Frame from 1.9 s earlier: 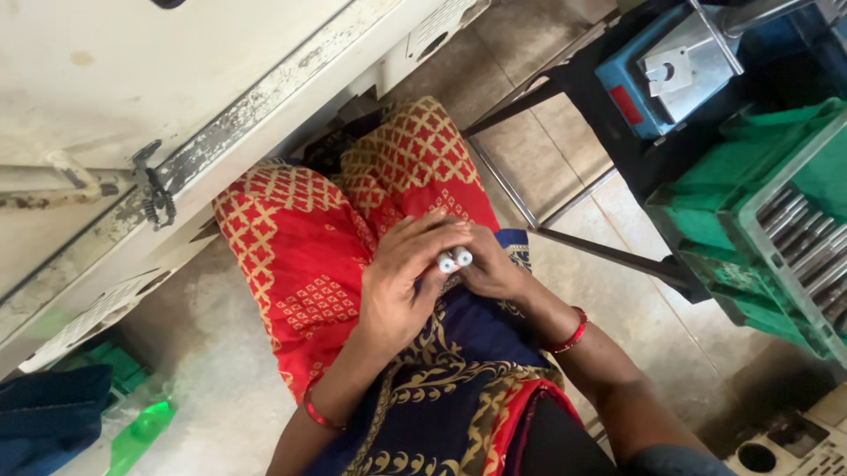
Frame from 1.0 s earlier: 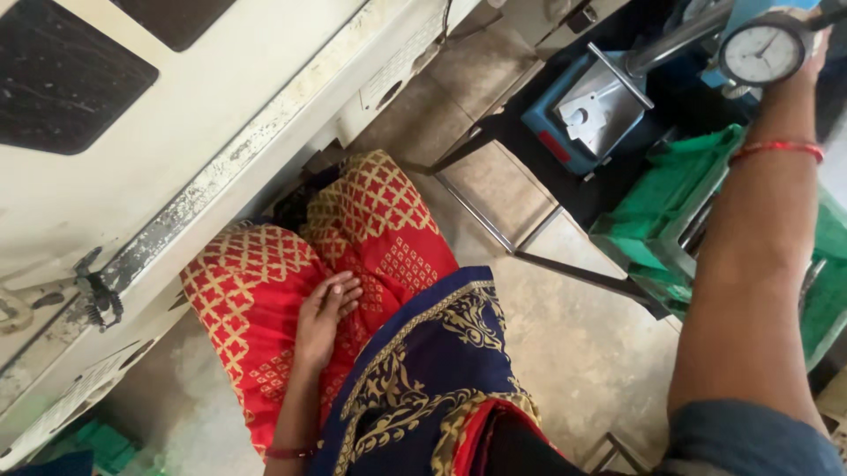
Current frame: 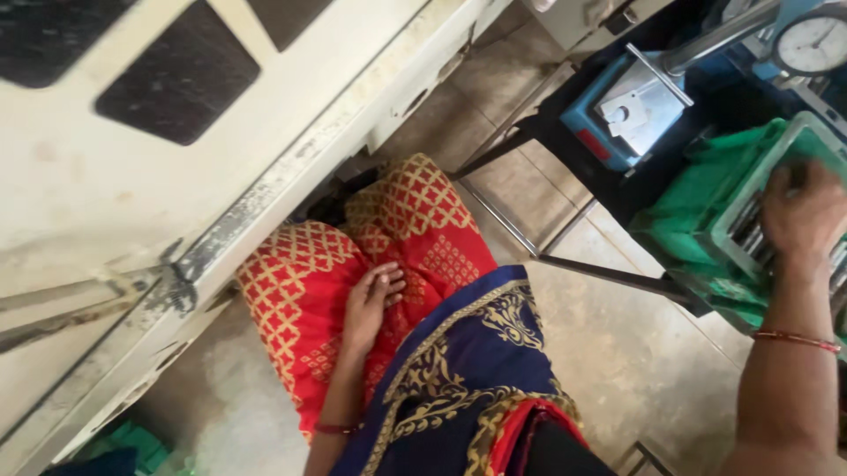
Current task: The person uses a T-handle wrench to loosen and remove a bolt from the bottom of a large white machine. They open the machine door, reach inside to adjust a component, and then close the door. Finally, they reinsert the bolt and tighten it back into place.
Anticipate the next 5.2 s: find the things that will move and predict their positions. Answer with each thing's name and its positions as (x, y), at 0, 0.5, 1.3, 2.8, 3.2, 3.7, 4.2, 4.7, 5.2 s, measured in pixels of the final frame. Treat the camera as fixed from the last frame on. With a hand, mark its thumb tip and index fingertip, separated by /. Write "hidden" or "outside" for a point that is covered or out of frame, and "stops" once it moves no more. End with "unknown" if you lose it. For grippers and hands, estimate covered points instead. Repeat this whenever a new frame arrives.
left hand: (384, 272)/(395, 261) (381, 269)/(392, 257) (395, 274)/(392, 257) (398, 266)/(382, 272) (406, 268)/(395, 269) (405, 271)/(395, 274) (373, 266)/(363, 272) stops
right hand: (785, 179)/(794, 179) (741, 197)/(766, 185) (728, 194)/(746, 181) (738, 195)/(752, 184) (743, 189)/(759, 175) (721, 201)/(732, 183) (720, 195)/(740, 193) (726, 196)/(752, 183) (733, 198)/(746, 189)

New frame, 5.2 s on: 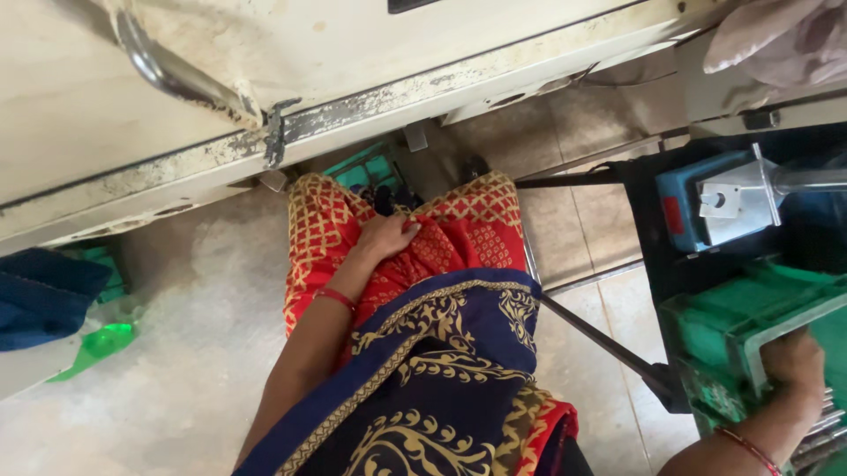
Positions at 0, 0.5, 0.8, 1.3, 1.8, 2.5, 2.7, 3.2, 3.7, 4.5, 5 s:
dark steel shaft with a machined tip: hidden hidden hidden hidden hidden hidden hidden (808, 360) (552, 264) (394, 233) (385, 244)
dark steel shaft with a machined tip: hidden hidden hidden hidden hidden hidden hidden hidden (559, 284) (400, 242) (396, 273)
left hand: (418, 226)/(401, 229) (419, 228)/(401, 231) (420, 226)/(405, 224) (424, 227)/(411, 223) (427, 229)/(417, 219) (432, 229)/(419, 219) (432, 225)/(419, 214) (432, 224)/(427, 213) (425, 219)/(420, 191) (360, 246)/(389, 241) (385, 261)/(403, 261)
right hand: (767, 319)/(781, 318) (766, 323)/(784, 318) (767, 319)/(782, 314) (763, 312)/(778, 311) (764, 314)/(779, 310) (763, 302)/(784, 299) (770, 306)/(796, 303) (822, 312)/(834, 313) (595, 242)/(602, 242) (377, 236)/(364, 208) (386, 225)/(356, 208)

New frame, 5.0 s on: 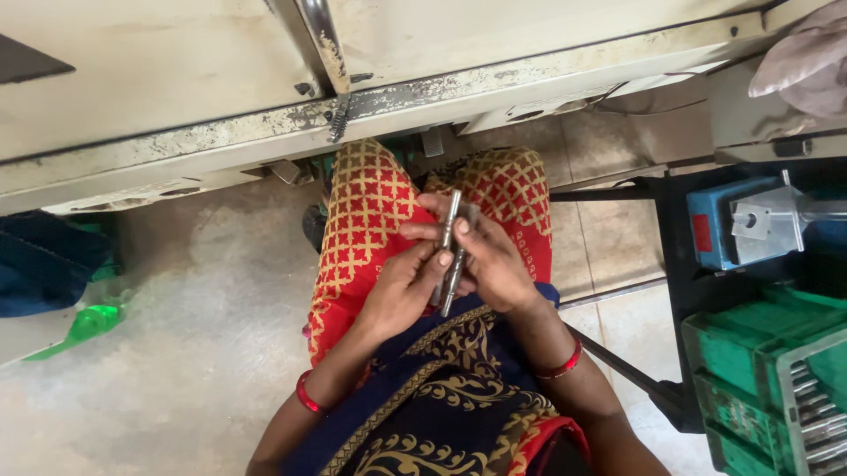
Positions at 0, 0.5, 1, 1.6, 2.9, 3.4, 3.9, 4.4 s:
dark steel shaft with a machined tip: (449, 238) (421, 245) (390, 229) (396, 248) (434, 289) (441, 281) (448, 274) (418, 270)
dark steel shaft with a machined tip: (457, 268) (461, 248) (403, 224) (408, 244) (448, 281) (453, 276) (458, 271) (448, 256)
left hand: (444, 256)/(457, 258) (419, 246)/(431, 221) (392, 229)/(421, 218) (410, 238)/(426, 224) (449, 282)/(462, 260) (432, 279)/(426, 243) (443, 301)/(449, 252) (416, 291)/(416, 278)
right hand: (463, 217)/(424, 197) (481, 209)/(461, 213) (405, 280)/(404, 267) (442, 254)/(440, 213) (440, 293)/(421, 283) (426, 299)/(420, 273) (447, 289)/(446, 258) (427, 284)/(420, 263)

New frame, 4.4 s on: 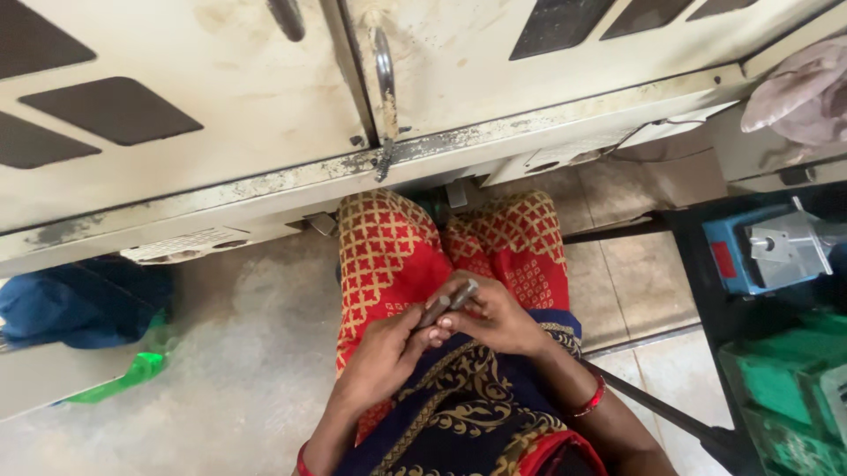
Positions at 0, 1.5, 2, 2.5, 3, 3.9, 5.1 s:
dark steel shaft with a machined tip: (434, 312) (283, 115) (296, 106) (307, 113) (321, 119) (322, 124) (296, 122)
dark steel shaft with a machined tip: (461, 297) (407, 172) (407, 182) (407, 186) (407, 193) (409, 195) (401, 192)
left hand: (432, 331)/(432, 320) (233, 103)/(390, 65) (210, 127)/(369, 65) (209, 142)/(366, 75) (230, 153)/(372, 84) (223, 155)/(375, 84) (204, 153)/(362, 84)
right hand: (442, 324)/(436, 305) (381, 151)/(380, 100) (388, 143)/(377, 113) (384, 140)/(387, 112) stops

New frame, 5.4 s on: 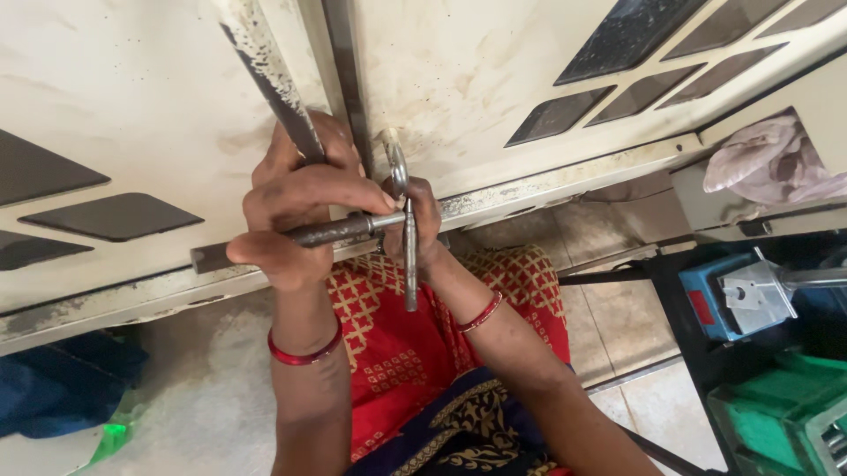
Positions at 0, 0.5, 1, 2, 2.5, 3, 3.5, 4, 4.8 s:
left hand: (227, 267)/(378, 197) (216, 268)/(365, 198) (221, 266)/(365, 195) (231, 278)/(367, 195) (233, 276)/(367, 196) (233, 278)/(367, 194) (236, 279)/(367, 195) (237, 281)/(369, 196) (242, 277)/(368, 194)

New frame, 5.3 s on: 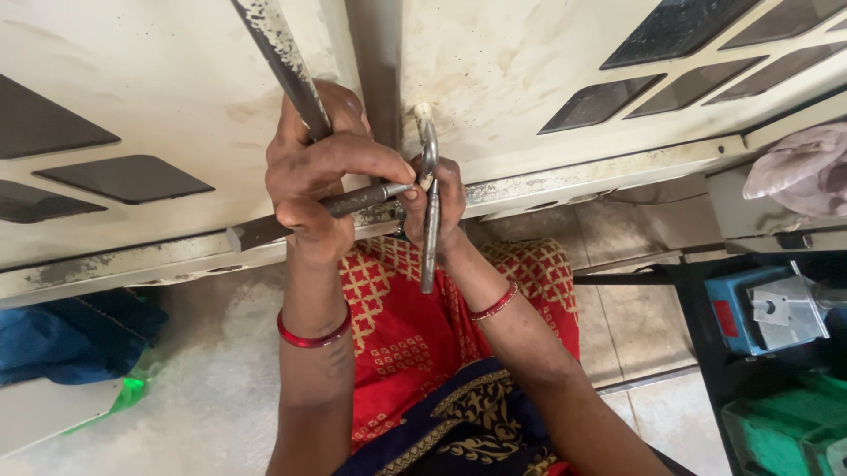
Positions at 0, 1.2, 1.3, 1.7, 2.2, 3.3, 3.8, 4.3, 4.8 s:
left hand: (272, 236)/(402, 164) (271, 236)/(396, 166) (271, 234)/(396, 164) (269, 232)/(392, 162) (274, 233)/(395, 163) (276, 234)/(395, 164) (277, 235)/(392, 161) (280, 230)/(394, 159) (288, 230)/(397, 160)

